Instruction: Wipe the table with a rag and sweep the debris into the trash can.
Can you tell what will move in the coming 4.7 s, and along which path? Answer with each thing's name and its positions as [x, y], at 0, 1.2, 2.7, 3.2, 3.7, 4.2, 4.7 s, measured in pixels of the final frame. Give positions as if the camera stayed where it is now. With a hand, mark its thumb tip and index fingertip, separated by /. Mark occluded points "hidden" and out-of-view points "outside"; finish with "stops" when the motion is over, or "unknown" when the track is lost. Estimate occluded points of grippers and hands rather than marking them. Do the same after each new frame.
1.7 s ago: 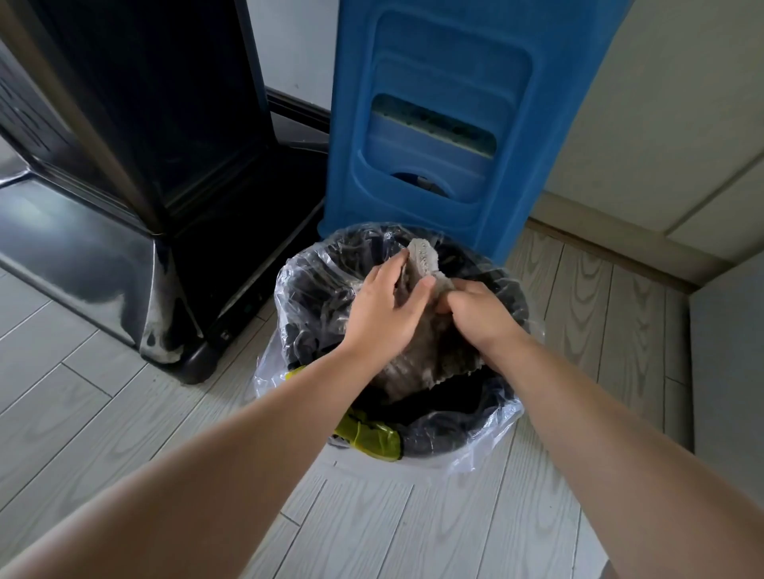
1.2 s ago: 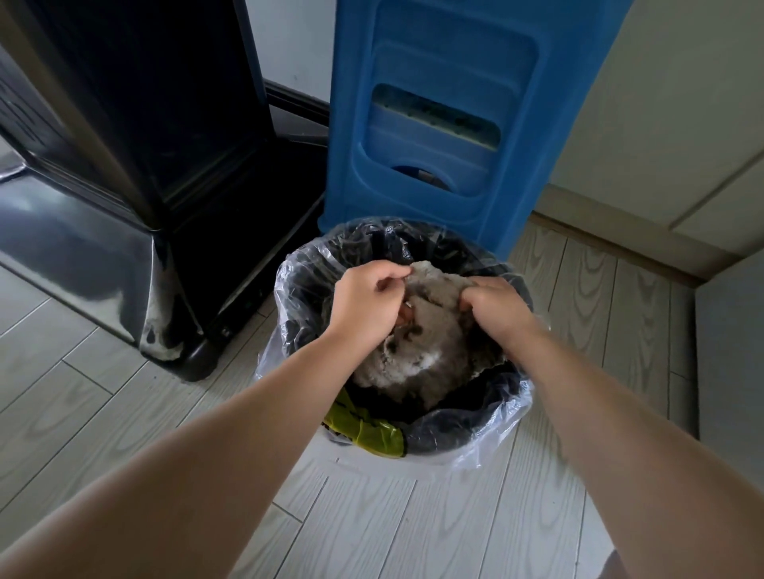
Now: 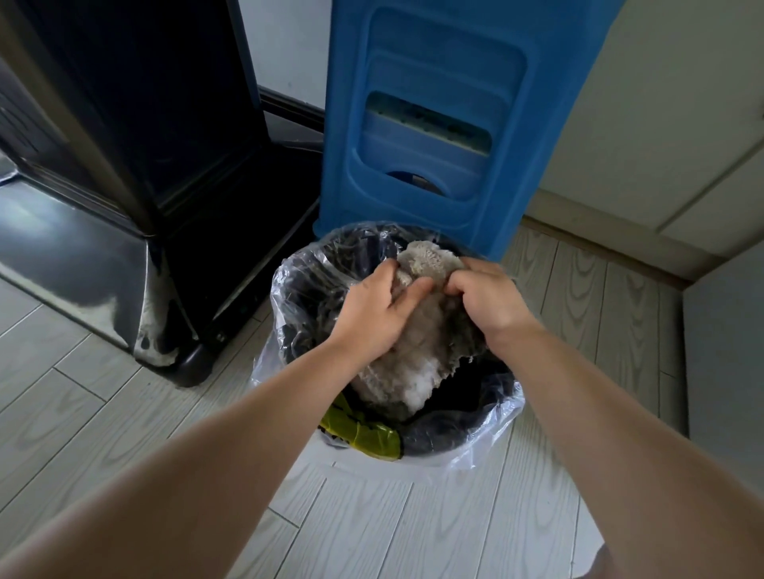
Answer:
stained gray rag: [418, 334] [369, 300] [413, 304] [422, 275] [395, 307] [414, 298] [410, 286]
left hand: [430, 275]/[409, 284] [370, 227]/[378, 237] [429, 268]/[403, 170] [355, 236]/[369, 228] [400, 265]/[398, 232] [374, 256]/[359, 263] [372, 227]/[367, 236]
right hand: [447, 288]/[444, 285] [439, 285]/[437, 302] [459, 221]/[433, 194] [515, 237]/[505, 172] [458, 275]/[442, 247] [479, 246]/[483, 257] [499, 239]/[487, 251]

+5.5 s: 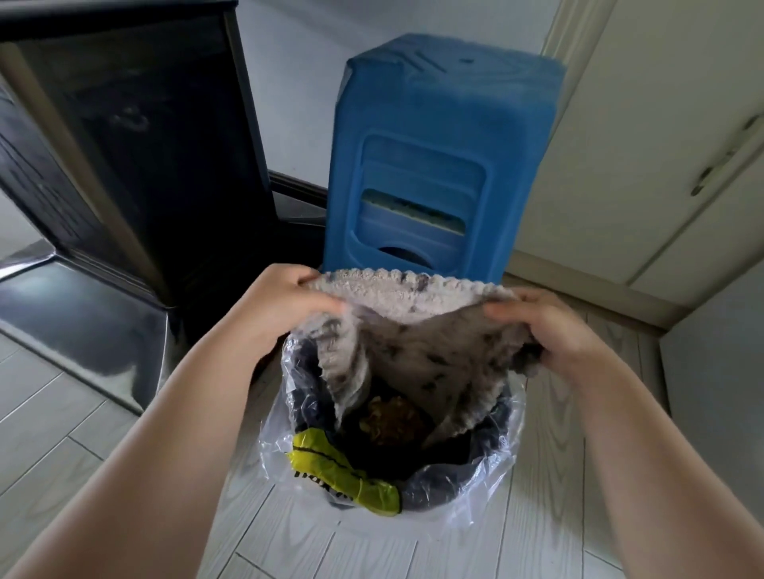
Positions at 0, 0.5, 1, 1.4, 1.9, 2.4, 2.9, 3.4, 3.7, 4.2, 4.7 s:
stained gray rag: [418, 340] [464, 255] outside hidden hidden hidden hidden hidden hidden hidden hidden
left hand: [346, 307]/[330, 279] [397, 204]/[406, 207] unknown
right hand: [473, 310]/[478, 308] [566, 241]/[548, 223] outside unknown

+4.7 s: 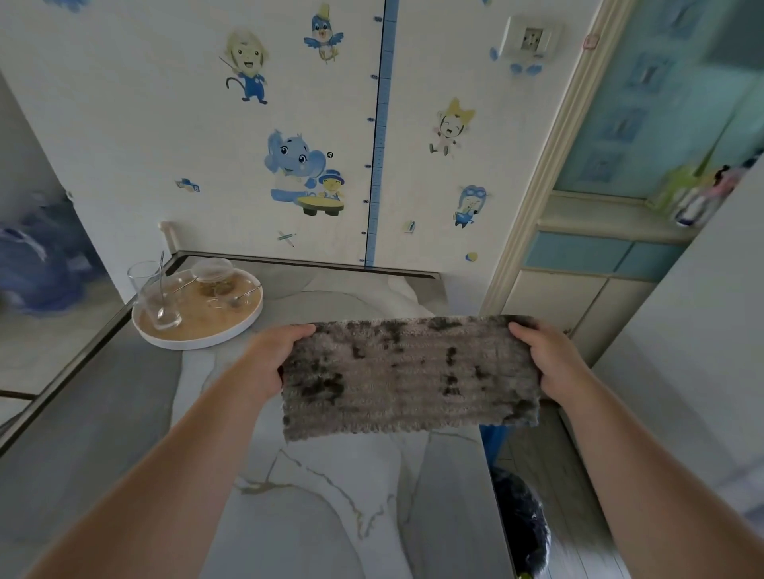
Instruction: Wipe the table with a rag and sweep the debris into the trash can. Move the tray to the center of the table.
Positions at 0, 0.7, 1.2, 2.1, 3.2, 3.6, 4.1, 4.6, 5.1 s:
stained gray rag: [411, 375] [405, 391] [407, 371] [401, 344] [415, 305] [414, 294] stops
left hand: [321, 330]/[321, 339] [407, 319]/[409, 335] [380, 341]/[366, 326] [382, 326]/[379, 321] [398, 293]/[387, 287] [395, 294]/[384, 288] [329, 315]/[324, 311] [174, 335]/[178, 329] [132, 340]/[136, 327]
right hand: [506, 324]/[497, 322] [416, 339]/[410, 349] [435, 343]/[425, 334] [428, 335]/[429, 325] [430, 300]/[442, 290] [434, 294]/[441, 284] [371, 319]/[374, 310] [241, 354]/[251, 342] [207, 341]/[213, 331]

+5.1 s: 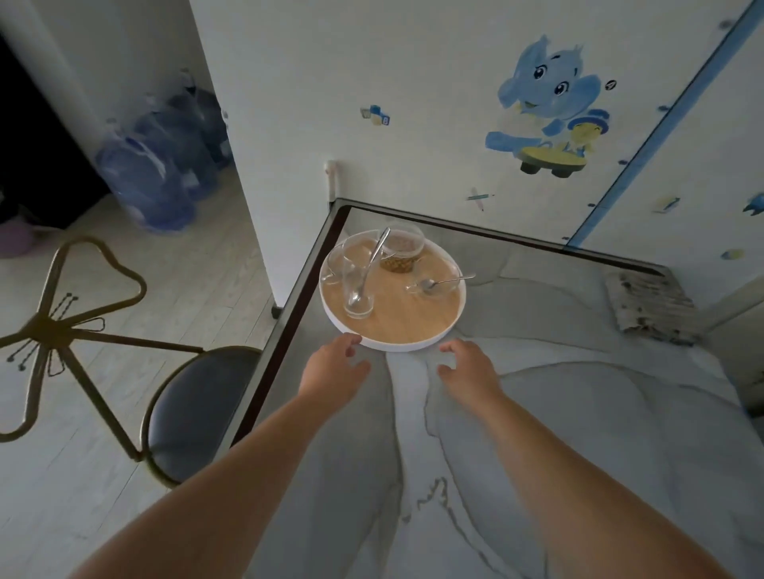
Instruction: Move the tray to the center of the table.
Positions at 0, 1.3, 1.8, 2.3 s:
round white-rimmed wooden tray with glassware: [393, 290] [421, 276] [419, 260] [418, 255]
left hand: [365, 357]/[357, 332] [383, 327]/[382, 324] [387, 292]/[385, 291] [388, 290]/[389, 278]
right hand: [442, 362]/[441, 343] [464, 341]/[454, 335] [459, 334]/[448, 319] [445, 303]/[440, 292]

